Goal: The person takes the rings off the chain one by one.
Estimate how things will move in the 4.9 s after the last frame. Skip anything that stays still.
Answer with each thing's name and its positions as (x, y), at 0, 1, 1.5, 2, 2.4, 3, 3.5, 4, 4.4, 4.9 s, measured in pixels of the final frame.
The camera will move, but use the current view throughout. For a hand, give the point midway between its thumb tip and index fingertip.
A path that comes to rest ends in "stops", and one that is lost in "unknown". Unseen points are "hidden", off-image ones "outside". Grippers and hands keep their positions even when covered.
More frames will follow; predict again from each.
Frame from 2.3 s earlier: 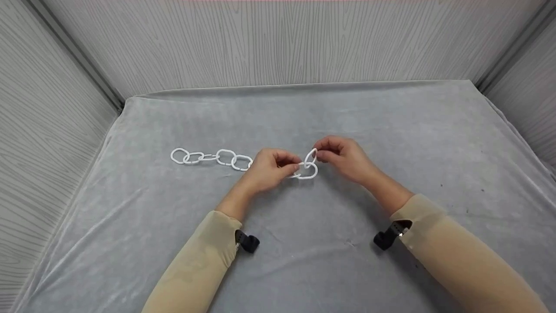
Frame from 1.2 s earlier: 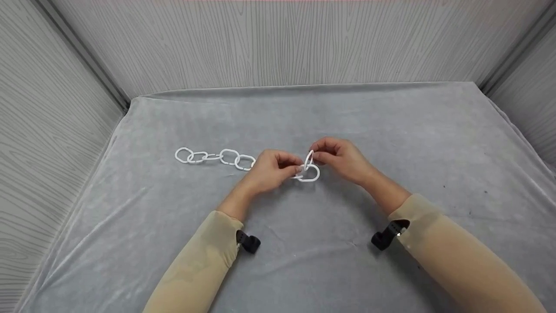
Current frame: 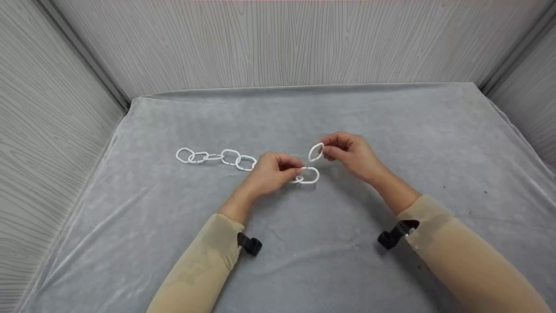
white plastic oval ring: (316, 151) (348, 142) (357, 141) (371, 137) (372, 141) stops
right hand: (318, 144) (353, 138) (363, 138) (377, 135) (378, 138) (378, 139) (377, 140) (379, 140) (381, 134) (357, 133)

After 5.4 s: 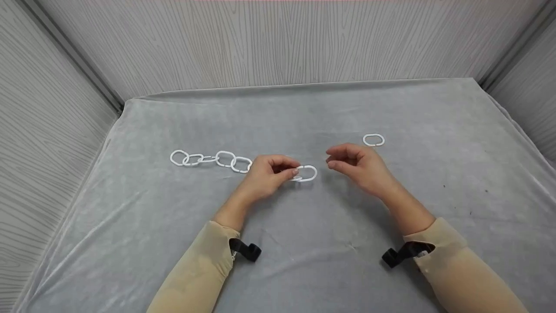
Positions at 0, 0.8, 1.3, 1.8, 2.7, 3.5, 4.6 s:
left hand: (295, 166) (297, 168) (298, 169) (297, 169) (279, 166) (280, 172) (280, 171)
right hand: (324, 155) (312, 168) (311, 169) (311, 170) (314, 167) stops

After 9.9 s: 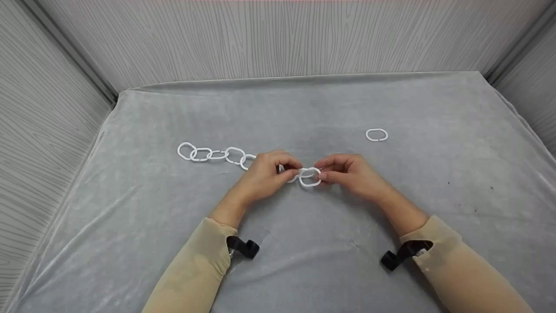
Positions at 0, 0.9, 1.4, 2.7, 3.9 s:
white plastic oval ring: (310, 177) (308, 178) (313, 170) (337, 135) (336, 136)
right hand: (314, 168) (314, 169) (318, 162) (342, 128) (343, 127)

